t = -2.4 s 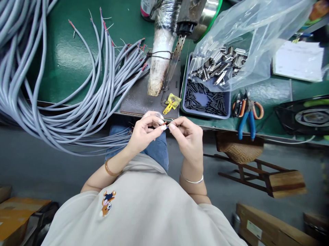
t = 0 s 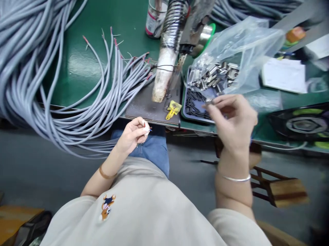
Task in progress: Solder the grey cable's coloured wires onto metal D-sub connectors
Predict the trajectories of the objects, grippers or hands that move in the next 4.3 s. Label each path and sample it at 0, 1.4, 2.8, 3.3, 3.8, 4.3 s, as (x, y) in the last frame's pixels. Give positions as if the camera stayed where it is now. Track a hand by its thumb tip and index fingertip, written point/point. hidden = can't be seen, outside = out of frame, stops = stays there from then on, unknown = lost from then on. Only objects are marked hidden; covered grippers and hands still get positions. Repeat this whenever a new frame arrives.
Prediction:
grey cable with coloured wires: (143, 130) (155, 120) (155, 112) (154, 111) (154, 117) (154, 116)
metal D-sub connector: (209, 102) (169, 117) (170, 110) (170, 110) (166, 111) (167, 109)
left hand: (151, 129)/(144, 129) (169, 119)/(159, 121) (170, 108)/(159, 113) (169, 108)/(158, 113) (169, 112)/(157, 115) (164, 110)/(160, 113)
right hand: (206, 106)/(214, 110) (174, 123)/(175, 124) (169, 117)/(171, 119) stops

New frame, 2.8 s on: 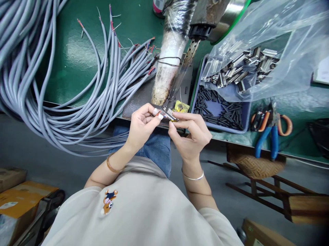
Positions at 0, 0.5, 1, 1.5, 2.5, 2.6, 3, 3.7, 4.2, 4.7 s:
grey cable with coloured wires: (151, 117) (151, 116) (150, 122) (151, 120) (152, 121) (152, 121) (151, 120) (153, 122) (149, 130) (149, 121)
metal D-sub connector: (170, 115) (170, 114) (166, 115) (167, 113) (167, 113) (167, 113) (168, 112) (169, 121) (166, 127) (165, 117)
thin solder wire: (180, 94) hidden hidden hidden hidden hidden hidden (192, 110) (181, 116) (187, 101)
left hand: (170, 114)/(156, 117) (169, 114)/(156, 117) (168, 119)/(155, 120) (163, 115)/(158, 118) (162, 116)/(159, 119) (161, 116)/(159, 119) (164, 115)/(161, 117) (162, 125)/(159, 119) (157, 134)/(154, 126) (165, 121)/(155, 121)
right hand: (169, 123)/(171, 126) (169, 122)/(169, 127) (169, 123)/(171, 128) (168, 120)/(170, 127) (168, 118)/(171, 126) (168, 118)/(171, 124) (168, 115)/(171, 122) (219, 140)/(239, 134) (167, 135)/(169, 138) (168, 126)/(169, 132)

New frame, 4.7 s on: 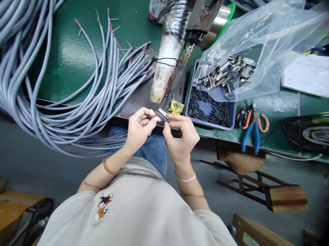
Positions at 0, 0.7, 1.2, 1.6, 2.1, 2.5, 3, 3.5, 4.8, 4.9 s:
grey cable with coloured wires: (148, 118) (150, 115) (150, 114) (150, 113) (149, 117) (150, 118) (149, 121) (149, 120) (159, 140) (159, 143)
metal D-sub connector: (163, 115) (166, 110) (165, 111) (166, 109) (164, 110) (165, 110) (165, 112) (164, 110) (171, 134) (169, 135)
thin solder wire: (183, 99) hidden hidden hidden hidden hidden hidden hidden (180, 102) (181, 111)
left hand: (163, 117)/(153, 118) (164, 112)/(157, 114) (165, 111)/(154, 113) (166, 109)/(154, 112) (163, 111)/(154, 114) (161, 111)/(156, 114) (161, 115)/(156, 117) (161, 112)/(156, 115) (159, 146)/(167, 150) (158, 150)/(166, 152)
right hand: (166, 123)/(167, 129) (167, 118)/(169, 123) (168, 119)/(170, 125) (168, 119)/(170, 125) (167, 118)/(168, 123) (167, 119)/(168, 123) (167, 120)/(168, 125) (166, 118)/(168, 122) (174, 130)/(180, 133) (171, 132)/(178, 136)

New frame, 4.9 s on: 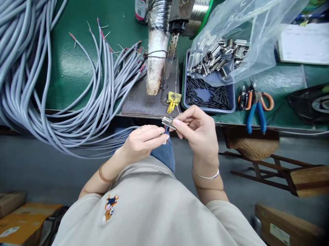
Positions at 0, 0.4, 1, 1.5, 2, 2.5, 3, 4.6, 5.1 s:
grey cable with coloured wires: (161, 133) (155, 125) (161, 127) (159, 128) (158, 131) (157, 130) (156, 129) (149, 126) (149, 120)
metal D-sub connector: (169, 124) (168, 125) (174, 129) (169, 124) (171, 122) (170, 122) (168, 122) (165, 122) (161, 111)
thin solder wire: (177, 99) (191, 126) (179, 105) (177, 102) (180, 105) (181, 107) (179, 104) (178, 106) (176, 95)
left hand: (161, 139)/(169, 140) (165, 128)/(161, 125) (171, 129)/(169, 124) (171, 128)/(165, 126) (171, 131)/(167, 129) (168, 128)/(169, 124) (169, 130)/(169, 126) (158, 129)/(155, 127) (163, 115)/(155, 118)
right hand: (171, 120)/(178, 124) (221, 118)/(220, 118) (173, 121)/(173, 126) (172, 123)/(169, 122) (177, 123)/(175, 123) (171, 130)/(167, 128) (173, 125)/(170, 121) (171, 132)/(173, 132) (168, 121)/(169, 122)

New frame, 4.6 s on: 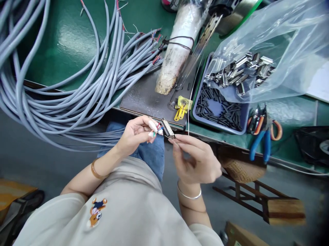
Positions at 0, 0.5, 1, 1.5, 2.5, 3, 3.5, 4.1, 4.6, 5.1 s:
grey cable with coloured wires: (148, 129) (150, 121) (153, 114) (153, 114) (153, 115) (154, 120) (154, 125) (152, 115) (153, 112) (153, 112)
metal D-sub connector: (168, 128) (166, 114) (170, 105) (171, 104) (170, 104) (169, 108) (171, 116) (169, 110) (171, 103) (171, 102)
thin solder wire: (189, 113) (188, 98) (192, 91) (191, 88) (191, 86) (190, 88) (186, 93) (190, 92) (192, 88) (192, 87)
left hand: (158, 134)/(155, 131) (168, 120)/(157, 121) (167, 110)/(161, 111) (169, 108)/(161, 110) (165, 110)/(161, 112) (165, 115)/(163, 116) (168, 124)/(163, 123) (168, 114)/(157, 115) (169, 106)/(162, 108) (169, 107)/(162, 109)
right hand: (171, 141)/(175, 143) (170, 127)/(172, 129) (174, 117)/(177, 121) (174, 115)/(176, 119) (173, 115)/(175, 117) (176, 117)/(178, 120) (170, 126)/(172, 131) (171, 121)/(172, 124) (172, 113)/(173, 115) (172, 113)/(174, 115)

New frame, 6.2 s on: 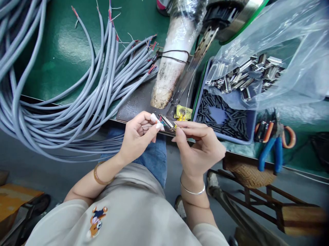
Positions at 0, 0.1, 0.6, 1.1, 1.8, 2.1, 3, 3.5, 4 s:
grey cable with coloured wires: (149, 126) (149, 128) (147, 133) (147, 132) (148, 129) (148, 129) (148, 126) (147, 125) (148, 131)
metal D-sub connector: (167, 123) (167, 125) (164, 127) (165, 121) (167, 117) (168, 115) (166, 119) stops
left hand: (169, 125)/(155, 124) (171, 128)/(156, 127) (164, 132)/(154, 130) (160, 128)/(156, 129) (159, 123)/(161, 125) stops
right hand: (174, 129)/(176, 133) (174, 131)/(175, 136) (179, 134)/(180, 138) (168, 131)/(169, 137) (169, 126)/(170, 130) (170, 127)/(170, 131) (172, 127)/(173, 133) (170, 128)/(173, 133) (169, 128)/(171, 134)

